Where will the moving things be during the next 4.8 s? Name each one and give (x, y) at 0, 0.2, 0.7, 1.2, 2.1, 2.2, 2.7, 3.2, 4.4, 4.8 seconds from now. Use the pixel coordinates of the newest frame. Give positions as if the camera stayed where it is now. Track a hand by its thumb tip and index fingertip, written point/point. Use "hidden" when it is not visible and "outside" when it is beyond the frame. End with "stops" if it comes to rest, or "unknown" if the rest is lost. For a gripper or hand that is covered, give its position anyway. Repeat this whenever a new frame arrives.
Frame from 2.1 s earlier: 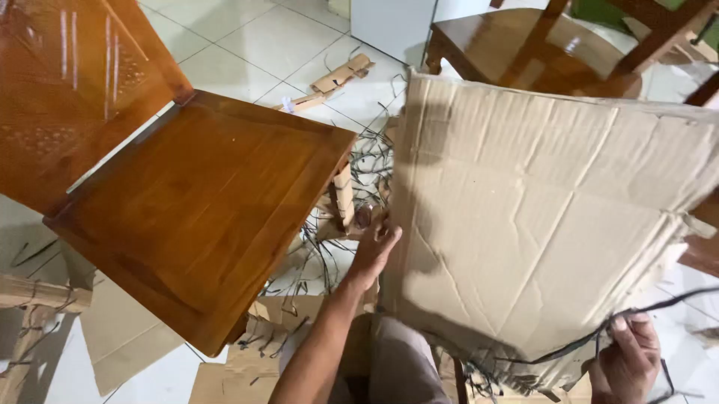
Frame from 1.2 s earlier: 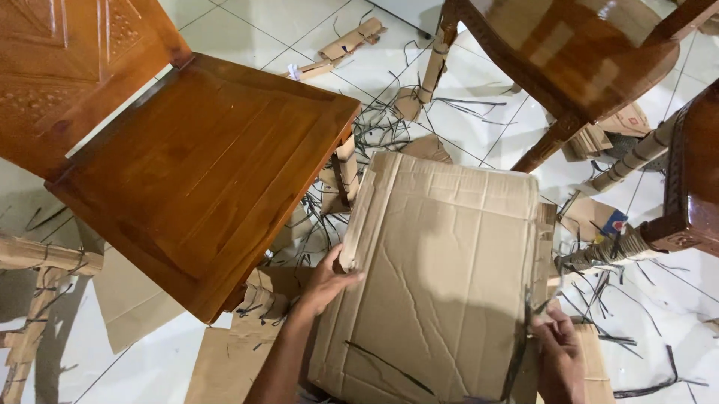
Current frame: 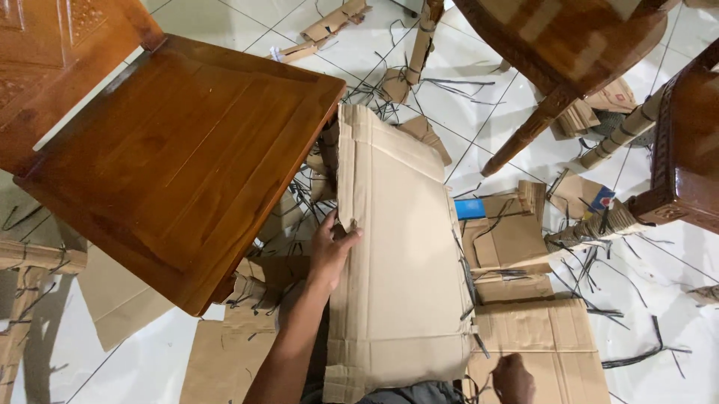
large creased cardboard sheet: (402, 256) (406, 245) (425, 221) (348, 146) (242, 175) (252, 161) (201, 170) (207, 171) (200, 152) (206, 156)
black raffia scrap: (483, 385) (455, 369) (455, 369) (455, 369) hidden hidden hidden hidden hidden hidden
left hand: (360, 232)/(350, 207) (376, 236)/(364, 212) (376, 250)/(369, 219) (323, 262)/(315, 258) (242, 319)/(252, 305) (171, 329)/(172, 321) (152, 272)/(105, 283) (160, 263)/(111, 275) (247, 268)/(207, 233) (245, 270)/(209, 237)
right hand: (502, 358)/(506, 364) (491, 328)/(502, 327) (499, 280)/(488, 284) (471, 246)/(486, 231) (393, 118)/(423, 114) (370, 106)/(396, 101) (299, 126)/(336, 100) (299, 116)/(320, 122) (306, 137)/(316, 101) (313, 165)/(277, 130)

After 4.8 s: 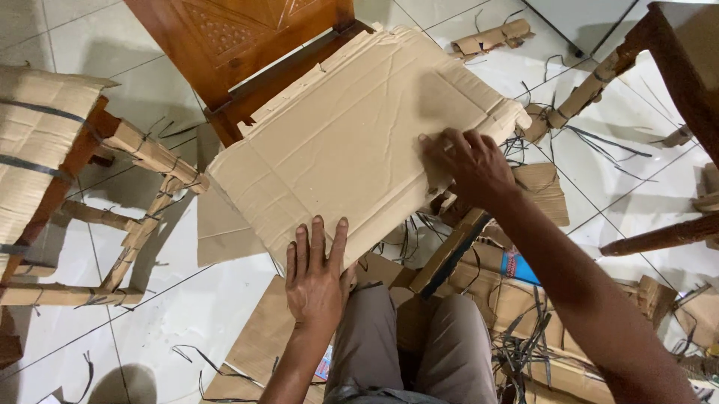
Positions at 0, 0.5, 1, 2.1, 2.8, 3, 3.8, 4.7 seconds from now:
large creased cardboard sheet: (359, 146) (364, 147) (360, 149) (342, 163) (329, 164) (329, 166) (354, 177) (355, 179)
left hand: (354, 262)/(343, 223) (342, 257)/(347, 227) (320, 256)/(329, 237) (343, 261)/(329, 215) (346, 222)/(357, 194) (348, 221)/(358, 193) (261, 175)/(204, 172) (234, 156)/(210, 175)
right hand: (444, 185)/(428, 142) (447, 161)/(424, 140) (431, 167)/(413, 148) (416, 187)/(395, 164) (446, 200)/(436, 145) (450, 170)/(451, 136) (398, 94)/(437, 100) (397, 80)/(438, 97)

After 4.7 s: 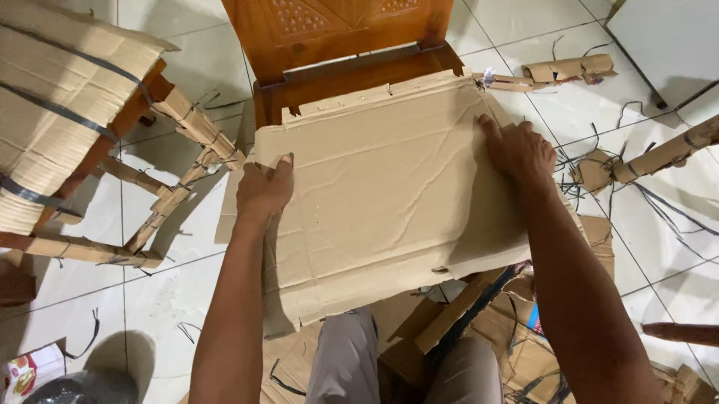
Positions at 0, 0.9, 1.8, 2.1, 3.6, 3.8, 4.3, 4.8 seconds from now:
large creased cardboard sheet: (399, 196) (389, 193) (405, 196) (408, 201) (376, 215) stops
long black raffia strap: hidden hidden hidden hidden hidden outside outside (374, 363)
left hand: (289, 158)/(256, 169) (284, 152)/(251, 159) (354, 206)/(352, 194) (405, 292)/(419, 244) outside outside outside (328, 362)/(336, 371)
right hand: (483, 111)/(520, 135) (489, 113)/(525, 132) (486, 215)/(483, 193) (494, 258)/(495, 235) unknown

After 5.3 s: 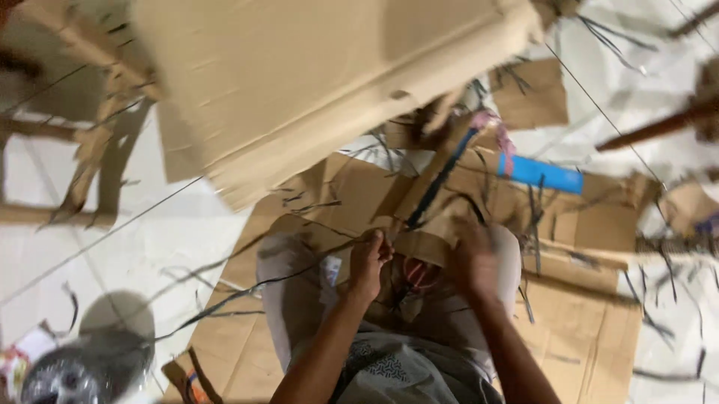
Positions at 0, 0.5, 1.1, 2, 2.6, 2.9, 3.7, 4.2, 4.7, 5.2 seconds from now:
long black raffia strap: (416, 224) (421, 245) (371, 172) outside (307, 180) (254, 209) (426, 120) outside outside (336, 39)
left hand: (380, 233)/(387, 239) (380, 237)/(384, 246) (232, 203)/(230, 205) (195, 162)/(194, 154) (204, 181)/(213, 176) (254, 210)/(262, 212) (223, 193)/(222, 191) (208, 182)/(213, 178) (203, 179)/(208, 174) (190, 192)/(197, 186)
right hand: (450, 246)/(453, 236) (460, 251)/(459, 244) (541, 132)/(533, 136) (373, 7)/(359, 6) (261, 106)/(248, 103) (260, 236)/(240, 228) (524, 82)/(518, 83) outside (251, 86)/(230, 74) (188, 163)/(188, 161)

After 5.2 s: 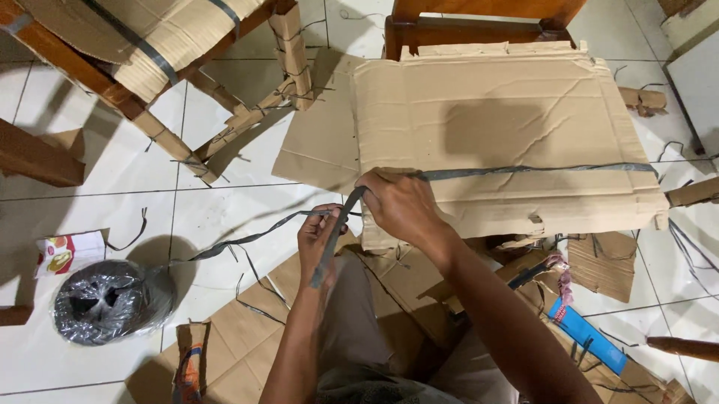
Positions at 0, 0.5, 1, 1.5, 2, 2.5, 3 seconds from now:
long black raffia strap: (528, 169) (529, 175) (492, 276) (517, 278) (487, 371) (451, 298) (432, 304)
left hand: (336, 208)/(341, 206) (350, 259)/(352, 264) (418, 335)/(411, 341) (432, 360)/(430, 360) (328, 286)/(330, 287) (356, 307)/(361, 306) (342, 313)/(349, 310)
right hand: (365, 194)/(363, 191) (426, 242)/(422, 232) (422, 345)/(420, 332) (439, 358)/(438, 359) (522, 398)/(534, 386) (430, 373)/(432, 347) (423, 367)/(426, 348)

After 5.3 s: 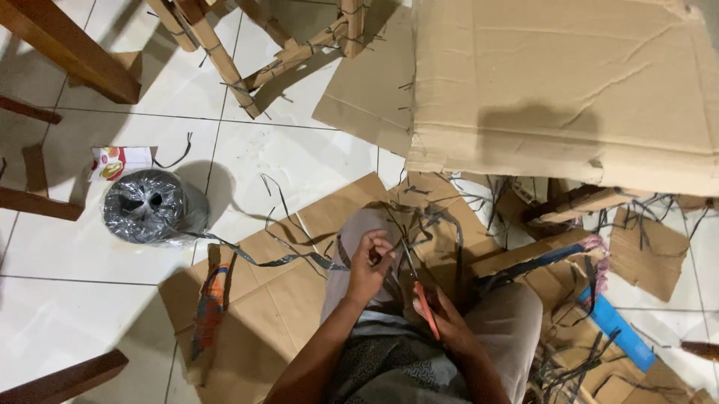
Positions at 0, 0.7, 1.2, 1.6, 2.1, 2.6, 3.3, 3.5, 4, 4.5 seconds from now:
long black raffia strap: (427, 219) (428, 217) (430, 219) (433, 218) (434, 216) (435, 210) (429, 219) (438, 231) (417, 236) (444, 250)
red-handled scissors: (418, 287) (414, 287) (413, 289) (411, 288) (421, 283) (412, 310) (421, 314) stops
left hand: (392, 250)/(386, 234) (401, 255)/(391, 235) (400, 252)/(390, 237) (399, 252)/(391, 241) (386, 245)/(387, 235) (348, 248)/(349, 241) (413, 249)/(413, 254) (447, 264)/(438, 275) (414, 199)/(415, 192) (455, 239)/(448, 229)
right hand: (417, 306)/(427, 288) (415, 292)/(408, 280) (413, 297)/(413, 290) (412, 296)/(412, 291) (423, 286)/(420, 279) (409, 315)/(405, 310) (444, 300)/(454, 264) (446, 291)/(443, 287) (436, 321)/(445, 304) (455, 265)/(447, 256)

